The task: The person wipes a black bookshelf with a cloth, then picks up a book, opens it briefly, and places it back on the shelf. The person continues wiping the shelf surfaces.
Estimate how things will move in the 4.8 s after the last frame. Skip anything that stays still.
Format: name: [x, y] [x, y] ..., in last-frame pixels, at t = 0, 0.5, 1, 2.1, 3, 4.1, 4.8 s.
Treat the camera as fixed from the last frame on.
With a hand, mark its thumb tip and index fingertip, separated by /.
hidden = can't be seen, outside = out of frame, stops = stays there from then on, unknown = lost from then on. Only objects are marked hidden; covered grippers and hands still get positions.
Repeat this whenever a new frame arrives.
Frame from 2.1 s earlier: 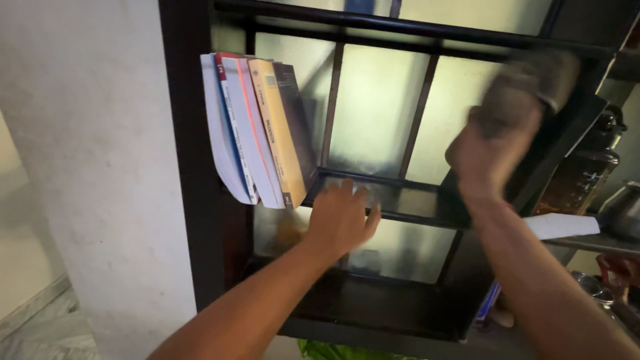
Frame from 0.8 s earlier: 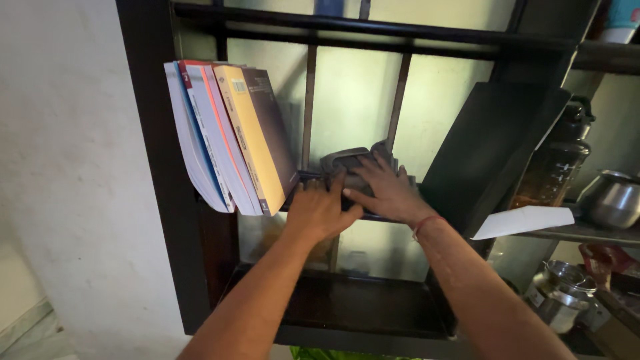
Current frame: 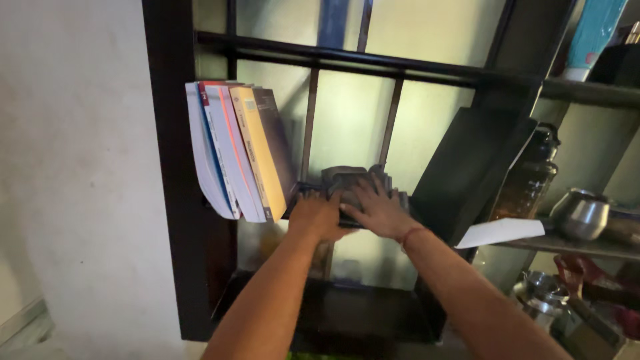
grey-brown cloth: [356, 188] [355, 180] [360, 149] [309, 113] [339, 139] [349, 63] [292, 58]
left hand: [356, 236]/[338, 186] [350, 191]/[332, 184] [346, 136]/[356, 134] [335, 122]/[305, 95] [350, 152]/[365, 127] [411, 47]/[394, 48] [328, 28]/[306, 30]
right hand: [344, 209]/[352, 188] [355, 206]/[353, 180] [355, 176]/[370, 154] [353, 192]/[366, 164] [369, 184]/[394, 161] [391, 172]/[417, 156] [385, 178]/[411, 157]

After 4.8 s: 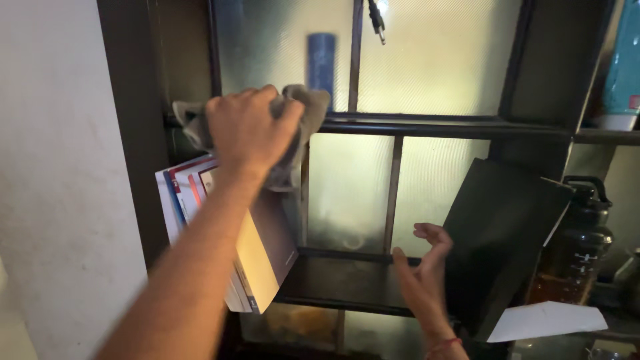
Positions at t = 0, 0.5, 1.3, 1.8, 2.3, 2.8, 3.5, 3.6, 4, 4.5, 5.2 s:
grey-brown cloth: [268, 130] [486, 141] [383, 137] [228, 123] [407, 136] [253, 125] [123, 141] [120, 169] [156, 314] [285, 256] [379, 283]
left hand: [306, 95]/[284, 96] [523, 138]/[490, 122] [430, 120]/[408, 107] [268, 87]/[255, 95] [446, 119]/[421, 106] [292, 97]/[262, 107] [126, 155]/[115, 118] [128, 182]/[117, 159] [160, 317]/[151, 305] [283, 275]/[275, 255] [385, 264]/[382, 251]
right hand: [396, 248]/[428, 223] [391, 258]/[404, 233] [434, 155]/[441, 111] [413, 174]/[446, 118] [437, 190]/[470, 121] [407, 286]/[422, 238] [372, 328]/[381, 285] [349, 333]/[358, 285] [319, 348]/[329, 289] [368, 339]/[382, 289] [373, 258]/[370, 240]

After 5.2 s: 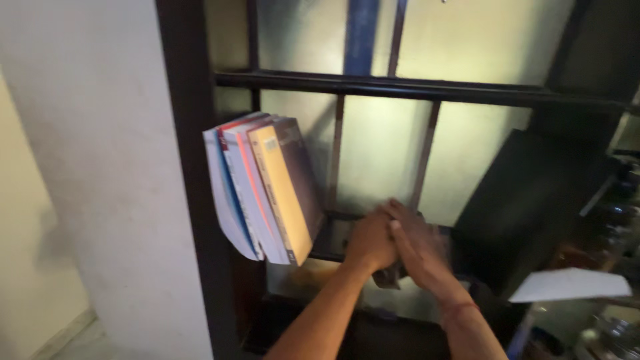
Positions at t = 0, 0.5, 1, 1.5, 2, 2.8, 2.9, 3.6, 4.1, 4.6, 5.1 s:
grey-brown cloth: [398, 250] [373, 250] [390, 243] [396, 251] [407, 250] [357, 254] [371, 254] [383, 260] [365, 251] [375, 251] [381, 259]
left hand: [404, 233]/[401, 220] [342, 280]/[333, 242] [312, 296]/[305, 258] [331, 274]/[319, 233] [367, 299]/[362, 245] [354, 240]/[350, 201] [346, 244]/[344, 205] [335, 278]/[339, 244] [337, 283]/[338, 245] [337, 285]/[335, 248] [373, 258]/[361, 209]
right hand: [396, 224]/[392, 208] [353, 241]/[355, 221] [367, 244]/[374, 217] [378, 250]/[386, 224] [384, 251]/[394, 225] [337, 262]/[343, 235] [358, 269]/[361, 233] [364, 282]/[376, 234] [346, 251]/[362, 221] [353, 250]/[362, 226] [368, 238]/[366, 216]

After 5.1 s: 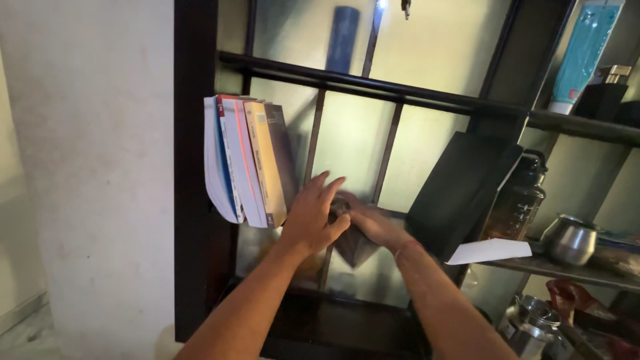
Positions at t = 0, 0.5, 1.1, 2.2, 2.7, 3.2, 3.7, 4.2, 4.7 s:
grey-brown cloth: [354, 230] [332, 222] [331, 224] [327, 217] [354, 215] [343, 218] [354, 219] [358, 219] [335, 214]
left hand: [349, 218]/[341, 178] [346, 215]/[333, 196] [349, 225]/[338, 217] [332, 215]/[326, 207] [389, 224]/[370, 208] [368, 219]/[353, 210] [380, 222]/[366, 210] [382, 212]/[364, 214] [364, 213]/[349, 210]
right hand: [344, 210]/[342, 195] [367, 216]/[366, 214] [371, 229]/[372, 218] [363, 253]/[376, 223] [370, 254]/[387, 222] [365, 266]/[385, 226] [366, 264]/[390, 228] [367, 270]/[391, 232] [376, 269]/[393, 225]

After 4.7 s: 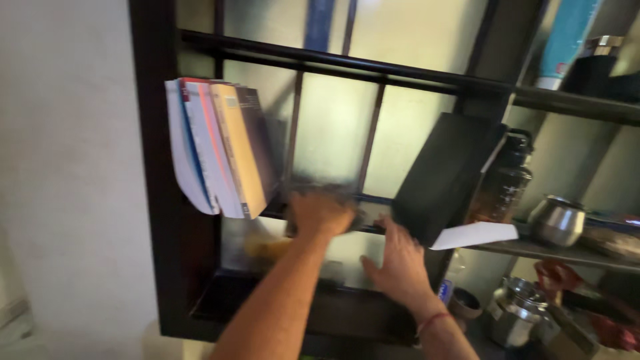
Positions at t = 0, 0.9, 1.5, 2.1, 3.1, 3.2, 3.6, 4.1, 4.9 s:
grey-brown cloth: [322, 206] [336, 211] [339, 211] [338, 212] [329, 199] stops
black hardcover diary: [447, 178] [447, 178] [454, 174] [455, 174] [432, 173] [432, 171] [453, 171] [455, 181] [446, 176]
left hand: [353, 203]/[338, 201] [360, 210]/[347, 198] [361, 209]/[348, 195] [359, 212]/[348, 196] [409, 196]/[410, 177] [422, 199]/[424, 185] [439, 204]/[433, 161] [439, 213]/[426, 165] [409, 204]/[395, 172]
right hand: [365, 261]/[383, 216] [358, 267]/[378, 217] [453, 217]/[457, 207] [436, 193]/[460, 190] [462, 196]/[445, 187] [461, 190]/[444, 182] [428, 192]/[423, 185] [444, 184]/[446, 172] [437, 178]/[462, 174]

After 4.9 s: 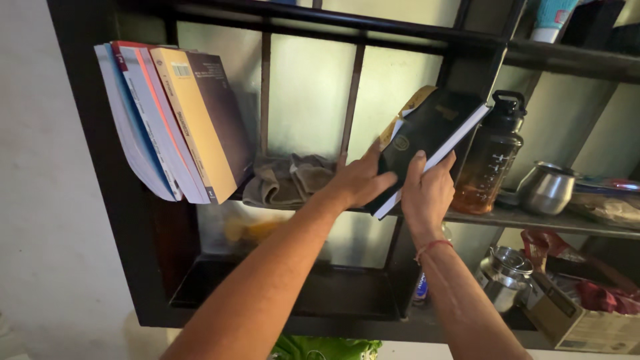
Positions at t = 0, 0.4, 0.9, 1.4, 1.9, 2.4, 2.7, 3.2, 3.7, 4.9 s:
grey-brown cloth: [288, 181] [288, 181] [288, 181] [308, 183] [296, 185] [289, 184] stops
black hardcover diary: [428, 148] [434, 147] [431, 147] [439, 145] [434, 150] [490, 202] [418, 229] [369, 272] [340, 285] [336, 292]
left hand: [390, 180]/[376, 146] [400, 208]/[386, 159] [410, 198]/[391, 135] [349, 224]/[334, 174] [356, 214]/[341, 193] [370, 212]/[364, 196] [373, 228]/[369, 205] [331, 280]/[373, 278] [313, 301]/[351, 298] [302, 302]/[334, 293]
right hand: [420, 151]/[447, 145] [411, 168]/[425, 166] [414, 177]/[451, 157] [403, 204]/[436, 186] [412, 176]/[422, 179] [469, 247]/[481, 224] [465, 245]/[452, 256] [379, 272]/[384, 252] [403, 258]/[411, 212] [336, 273]/[320, 274]

